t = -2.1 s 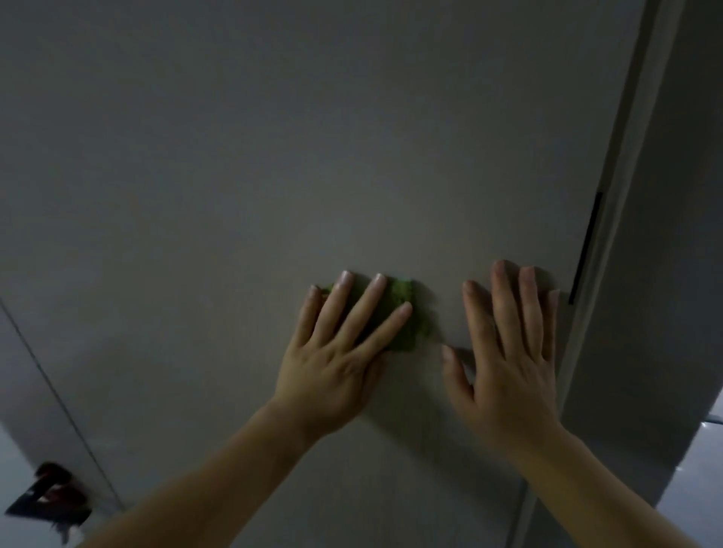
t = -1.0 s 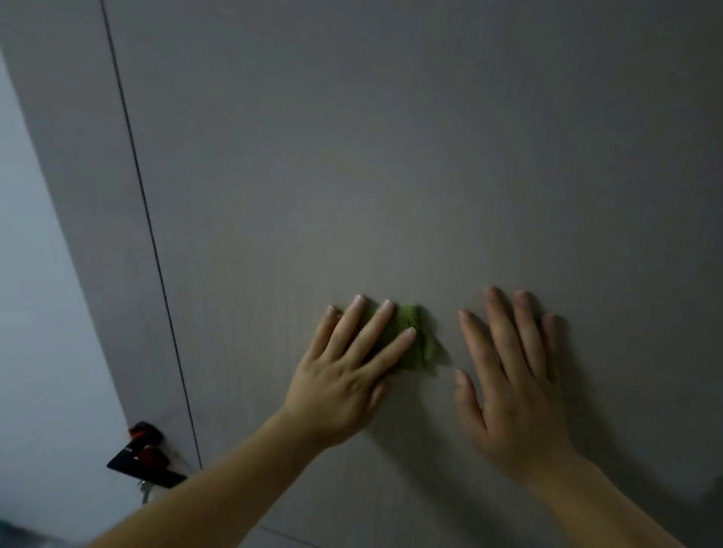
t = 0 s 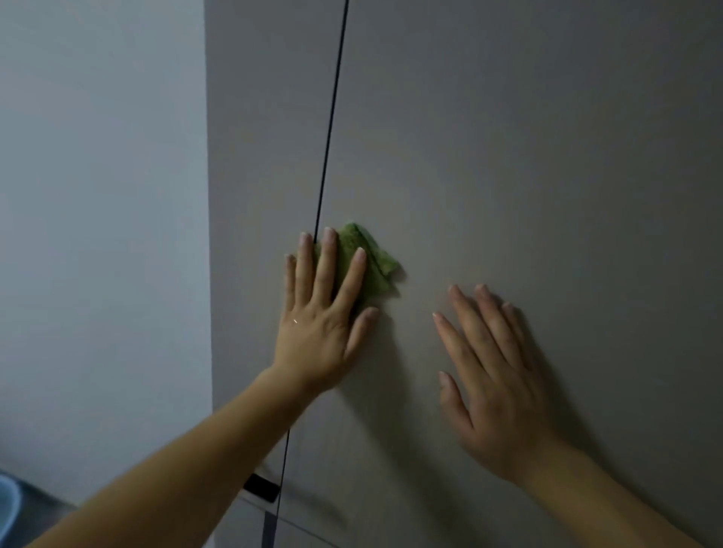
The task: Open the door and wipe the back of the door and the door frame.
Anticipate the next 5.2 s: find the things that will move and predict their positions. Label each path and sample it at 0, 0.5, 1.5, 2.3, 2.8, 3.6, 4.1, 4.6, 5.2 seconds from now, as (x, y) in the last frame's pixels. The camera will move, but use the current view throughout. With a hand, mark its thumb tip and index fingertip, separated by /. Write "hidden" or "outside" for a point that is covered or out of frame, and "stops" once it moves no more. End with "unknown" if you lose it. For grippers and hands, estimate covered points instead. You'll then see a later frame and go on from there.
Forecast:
green and pink cleaning cloth: (346, 266) (278, 279) (240, 351) (326, 348) (399, 339) (475, 396) (532, 397) (578, 420) (636, 498)
left hand: (370, 303)/(353, 246) (310, 307)/(275, 262) (270, 359)/(225, 332) (358, 374)/(320, 330) (423, 373)/(398, 321) (493, 441)/(489, 381) (543, 444)/(556, 387) (593, 475)/(607, 415) (632, 546)/(676, 500)
right hand: (444, 365)/(441, 304) (418, 362)/(422, 304) (391, 374)/(386, 316) (441, 405)/(433, 349) (523, 434)/(517, 374) (582, 461)/(574, 401) (627, 486)/(625, 427) (677, 509)/(685, 449) outside

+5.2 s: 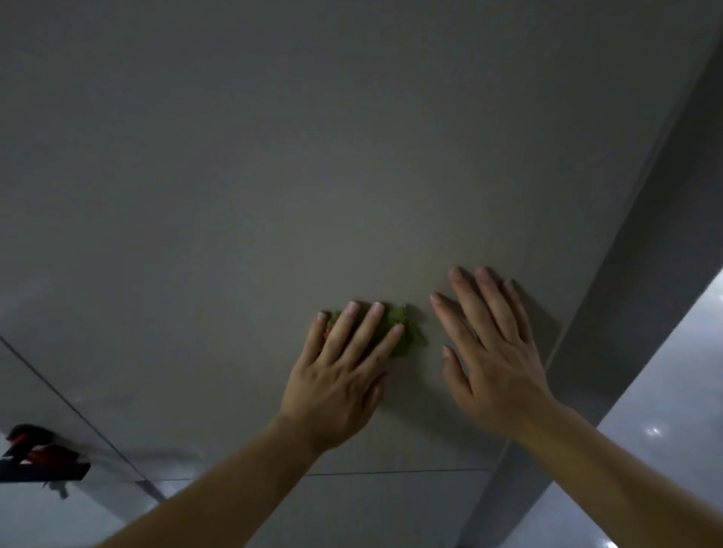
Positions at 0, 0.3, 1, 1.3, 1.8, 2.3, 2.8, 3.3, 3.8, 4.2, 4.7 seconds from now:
green and pink cleaning cloth: (373, 331) (408, 295) (507, 238) (485, 324) (447, 379) (428, 386) (411, 405) (404, 324) (389, 400) (443, 428) (422, 440)
left hand: (382, 370)/(393, 319) (424, 343)/(433, 285) (504, 289)/(538, 227) (455, 355)/(485, 297) (351, 388)/(353, 333) (322, 425)/(328, 364) (327, 410)/(328, 362) (323, 425)/(313, 369) (344, 458)/(335, 416) (367, 455)/(357, 414) (358, 458)/(350, 420)
right hand: (447, 337)/(442, 285) (480, 332)/(485, 275) (519, 351)/(529, 299) (498, 379)/(502, 326) (429, 406)/(423, 366) (394, 409)/(406, 367) (393, 422)/(393, 387) (373, 347)/(390, 291) (372, 419)/(366, 387) (420, 441)/(424, 411) (407, 454)/(398, 426)

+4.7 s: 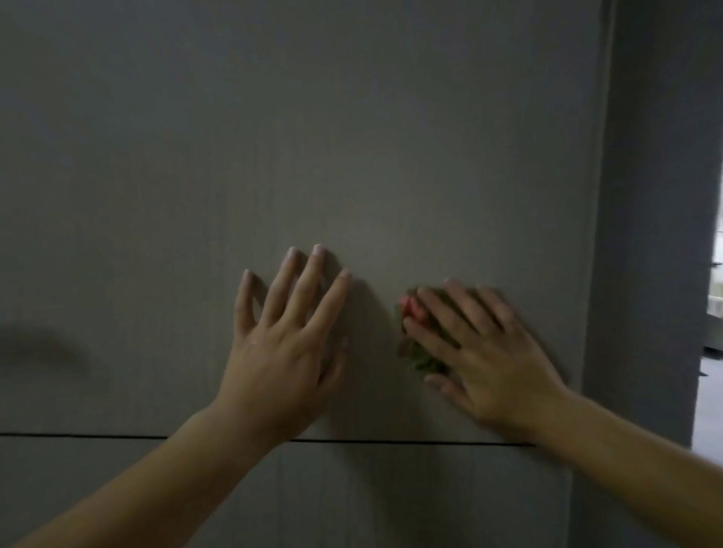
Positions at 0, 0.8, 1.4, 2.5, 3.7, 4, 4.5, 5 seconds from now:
green and pink cleaning cloth: (443, 328) (302, 254) (279, 127) (27, 149) outside outside (13, 161) (70, 168)
left hand: (345, 342)/(338, 274) (228, 323)/(222, 254) (153, 307)/(139, 241) (48, 322)/(17, 251) (27, 353)/outside (23, 354)/outside (44, 337)/outside (31, 369)/outside
right hand: (420, 367)/(406, 305) (292, 304)/(265, 250) (253, 174)/(249, 109) (5, 194)/outside outside outside (12, 198)/outside (41, 213)/(40, 148)

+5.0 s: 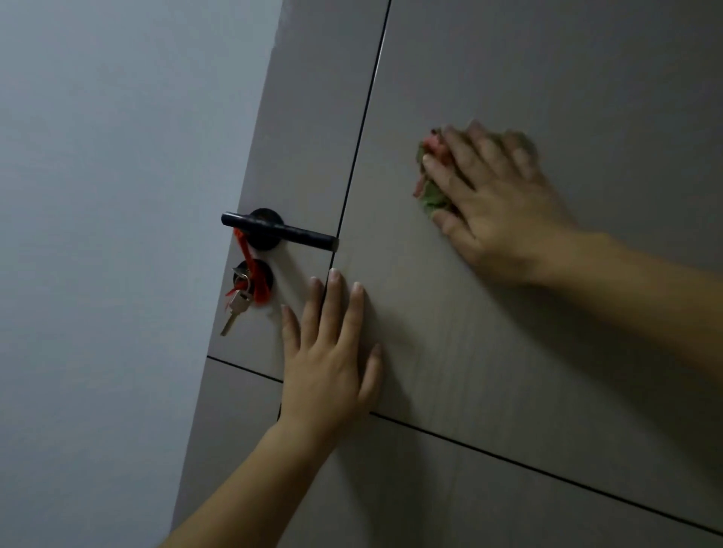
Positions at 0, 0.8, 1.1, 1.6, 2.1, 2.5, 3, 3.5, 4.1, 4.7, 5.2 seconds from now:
green and pink cleaning cloth: (463, 172) (443, 244) (376, 271) (313, 297) (332, 355) (395, 371) (418, 397) (456, 225) (508, 374) (468, 389) (534, 355)
left hand: (376, 347)/(354, 287) (373, 358)/(352, 291) (343, 397)/(318, 338) (316, 428)/(299, 370) (307, 429)/(286, 372) (342, 426)/(331, 363) (370, 434)/(361, 370) (433, 413)/(416, 347) (430, 416)/(414, 349) (428, 471)/(408, 394) (432, 478)/(418, 400)
right hand: (434, 209)/(428, 152) (428, 292)/(409, 233) (367, 319)/(345, 264) (306, 340)/(279, 288) (337, 393)/(305, 345) (387, 409)/(368, 351) (419, 449)/(394, 387) (428, 262)/(427, 199) (490, 420)/(477, 347) (459, 439)/(439, 373) (510, 391)/(504, 323)

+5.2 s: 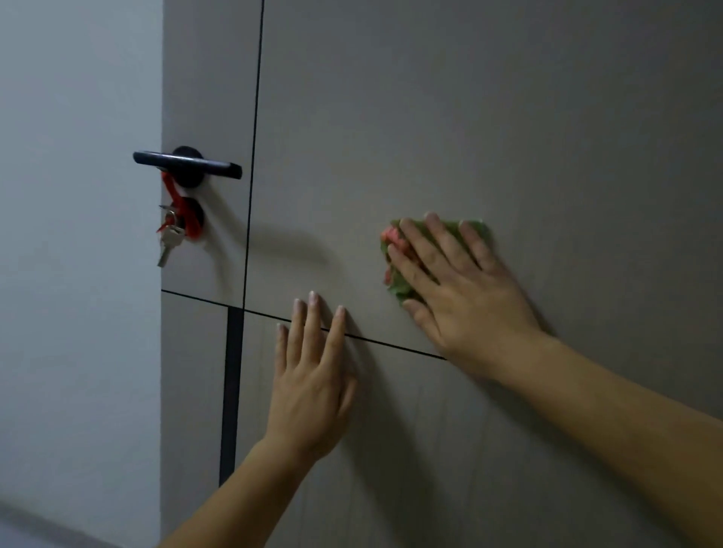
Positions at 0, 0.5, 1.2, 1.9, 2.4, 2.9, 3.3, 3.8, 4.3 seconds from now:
green and pink cleaning cloth: (429, 259) (527, 293) (573, 318) outside outside outside outside outside outside
left hand: (350, 369)/(339, 309) (407, 374)/(399, 308) (444, 381)/(439, 312) (559, 397)/(556, 326) (582, 429)/(582, 354) (568, 427)/(579, 353) (592, 454)/(590, 380) (608, 516)/(621, 438) (624, 536)/(625, 450)
right hand: (410, 292)/(403, 232) (493, 333)/(493, 266) (537, 352)/(543, 288) (680, 302)/(712, 235) (721, 349)/outside outside outside outside outside/(717, 499)

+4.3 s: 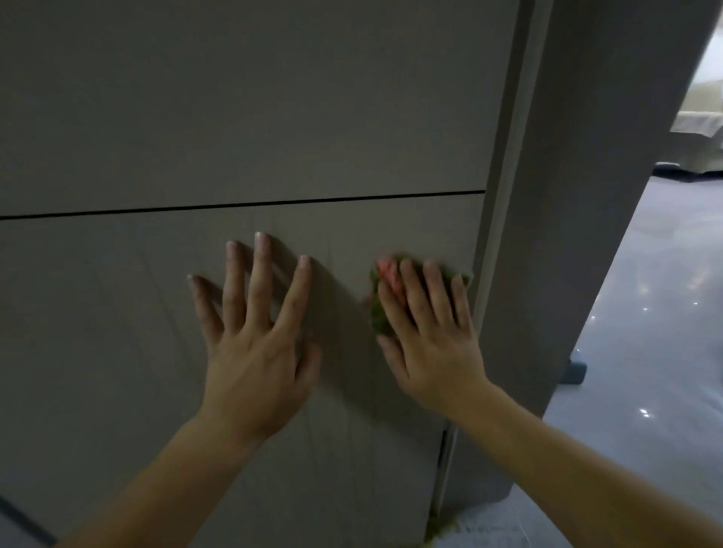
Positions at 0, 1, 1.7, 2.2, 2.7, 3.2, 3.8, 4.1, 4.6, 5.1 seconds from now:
green and pink cleaning cloth: (416, 294) (305, 256) (242, 318) (158, 267) (41, 251) (4, 293) outside outside outside outside
left hand: (309, 333)/(297, 255) (216, 329)/(175, 265) (144, 344)/(102, 283) (93, 356)/(13, 312) (26, 365)/outside (19, 370)/outside outside outside outside outside
right hand: (379, 326)/(385, 272) (280, 295)/(262, 231) (232, 359)/(197, 301) (137, 314)/(103, 244) (29, 304)/outside outside outside outside outside outside

